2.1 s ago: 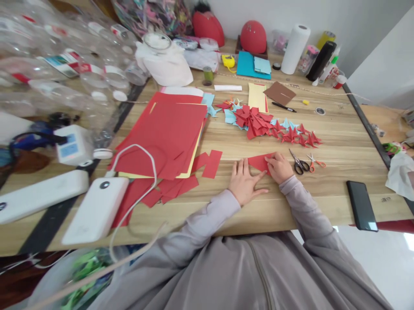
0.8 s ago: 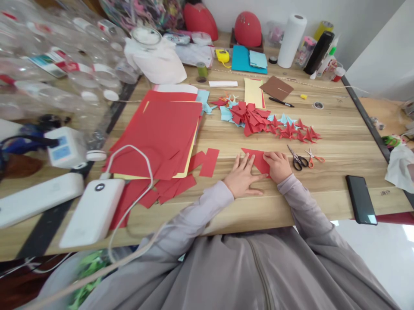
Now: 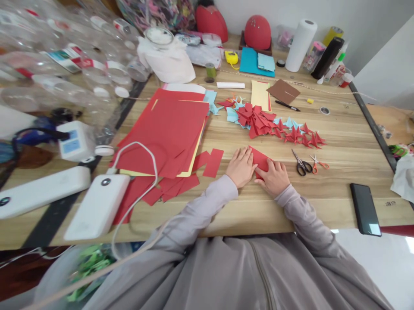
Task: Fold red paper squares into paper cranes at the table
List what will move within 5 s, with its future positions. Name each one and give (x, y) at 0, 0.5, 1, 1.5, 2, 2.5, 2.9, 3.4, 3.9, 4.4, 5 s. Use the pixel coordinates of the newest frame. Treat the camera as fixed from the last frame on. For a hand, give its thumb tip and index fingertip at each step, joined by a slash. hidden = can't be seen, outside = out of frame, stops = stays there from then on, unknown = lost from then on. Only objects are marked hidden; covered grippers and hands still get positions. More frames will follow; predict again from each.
left hand: (257, 165)/(254, 153) (261, 160)/(252, 147) (260, 162)/(249, 150) (263, 155)/(249, 145) (258, 163)/(254, 153) (258, 165)/(255, 157) (260, 173)/(258, 165) (261, 176)/(261, 164) (263, 178)/(264, 167) (262, 176)/(261, 167) (246, 155)/(251, 139)
right hand: (254, 182)/(256, 167) (254, 182)/(257, 166) (254, 182)/(257, 166) (254, 181)/(256, 165) (255, 181)/(256, 166) (262, 165)/(259, 153) (258, 158)/(253, 149) (257, 160)/(254, 152) (255, 155)/(253, 147) (256, 152)/(254, 140) (255, 153)/(253, 147)

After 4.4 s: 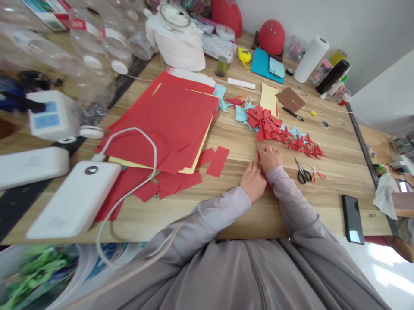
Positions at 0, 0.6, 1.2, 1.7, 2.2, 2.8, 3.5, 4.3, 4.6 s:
red paper square: (260, 161) (261, 161) (266, 159) (267, 165) (266, 165) (263, 170) stops
left hand: (265, 180)/(264, 171) (251, 157)/(258, 142) (254, 155)/(257, 142) (255, 155)/(258, 142) (259, 156)/(260, 145) (258, 157)/(260, 148) (263, 184)/(266, 172) (265, 197)/(268, 187) (258, 191)/(262, 181)
right hand: (261, 155)/(259, 143) (260, 156)/(258, 150) (260, 169)/(258, 170) (259, 186)/(258, 186) (268, 176)/(264, 168) (264, 158)/(259, 148) (263, 157)/(257, 148) (264, 153)/(256, 144) (267, 156)/(263, 147)

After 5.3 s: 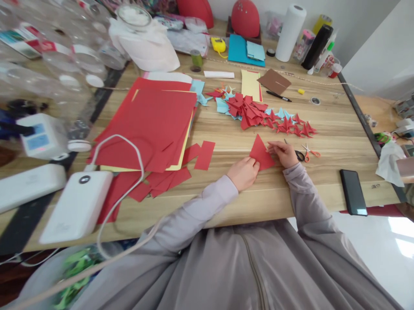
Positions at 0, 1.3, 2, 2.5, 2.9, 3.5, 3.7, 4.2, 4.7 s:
red paper square: (261, 154) (253, 144) (257, 142) (259, 143) (259, 144) (262, 143) (262, 143) (255, 148) (255, 151)
left hand: (257, 173)/(257, 167) (250, 156)/(250, 151) (249, 150)/(246, 149) (250, 149)/(238, 146) (249, 147)/(244, 148) (251, 151)/(249, 153) (249, 149)/(249, 153) (253, 157)/(248, 152) (252, 154)/(247, 157)
right hand: (273, 147)/(267, 143) (256, 154)/(258, 149) (257, 152)/(267, 153) (257, 152)/(260, 146) (259, 149)/(258, 147) (262, 147)/(263, 146) (261, 147)/(262, 145) (254, 154)/(254, 156) (257, 151)/(255, 151)

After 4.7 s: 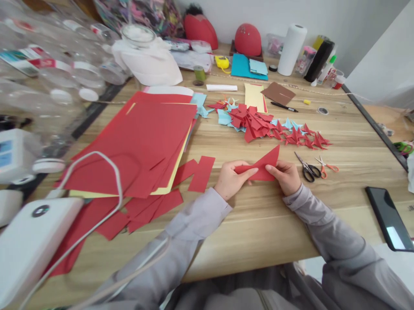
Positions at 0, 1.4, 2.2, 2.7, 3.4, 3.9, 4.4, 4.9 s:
red paper square: (263, 167) (268, 178) (265, 167) (264, 166) (266, 164) (267, 163) stops
left hand: (261, 170)/(254, 174) (262, 175)/(262, 179) (259, 164)/(257, 170) (265, 179)/(259, 167) (265, 177)/(258, 174) (262, 171)/(257, 173) (261, 172)/(255, 162) (264, 176)/(259, 167)
right hand: (266, 167)/(264, 167) (280, 155)/(269, 163) (262, 172)/(259, 171) (263, 170)/(261, 173) (260, 178)/(262, 174) stops

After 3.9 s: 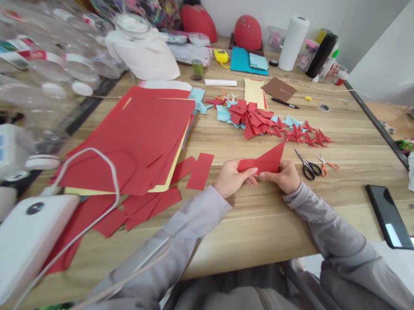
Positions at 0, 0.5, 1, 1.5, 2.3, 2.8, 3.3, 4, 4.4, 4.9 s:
red paper square: (267, 161) (267, 159) (269, 161) (273, 156) (270, 157) (265, 157) (263, 155) (259, 156) stops
left hand: (262, 169)/(257, 171) (261, 169)/(255, 160) (264, 174)/(259, 164) (257, 160)/(253, 155) (262, 168)/(253, 152) (261, 167)/(254, 160) (260, 166)/(253, 159) (261, 167)/(253, 160) (258, 165)/(252, 158) (260, 169)/(251, 154)
right hand: (259, 176)/(261, 169) (262, 173)/(263, 165) (260, 174)/(263, 170) (266, 167)/(267, 161) (263, 170)/(264, 163) (264, 167)/(262, 166) (268, 162)/(261, 163) (271, 157)/(263, 164) (271, 158)/(263, 162) (266, 163)/(263, 166)

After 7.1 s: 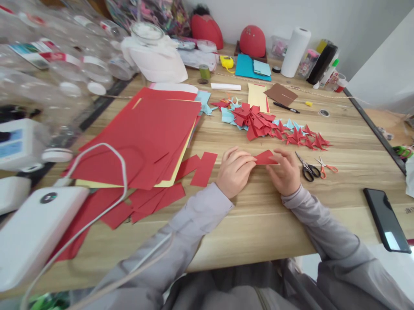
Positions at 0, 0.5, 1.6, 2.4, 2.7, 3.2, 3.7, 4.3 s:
left hand: (253, 165)/(258, 168) (257, 172)/(262, 174) (258, 171)/(262, 171) (246, 161)/(249, 162) (238, 156)/(243, 158) (254, 168)/(257, 169) stops
right hand: (268, 166)/(269, 160) (264, 172)/(259, 173) (266, 169)/(261, 171) (272, 166)/(267, 167) (277, 163)/(272, 164) (269, 168)/(266, 169) stops

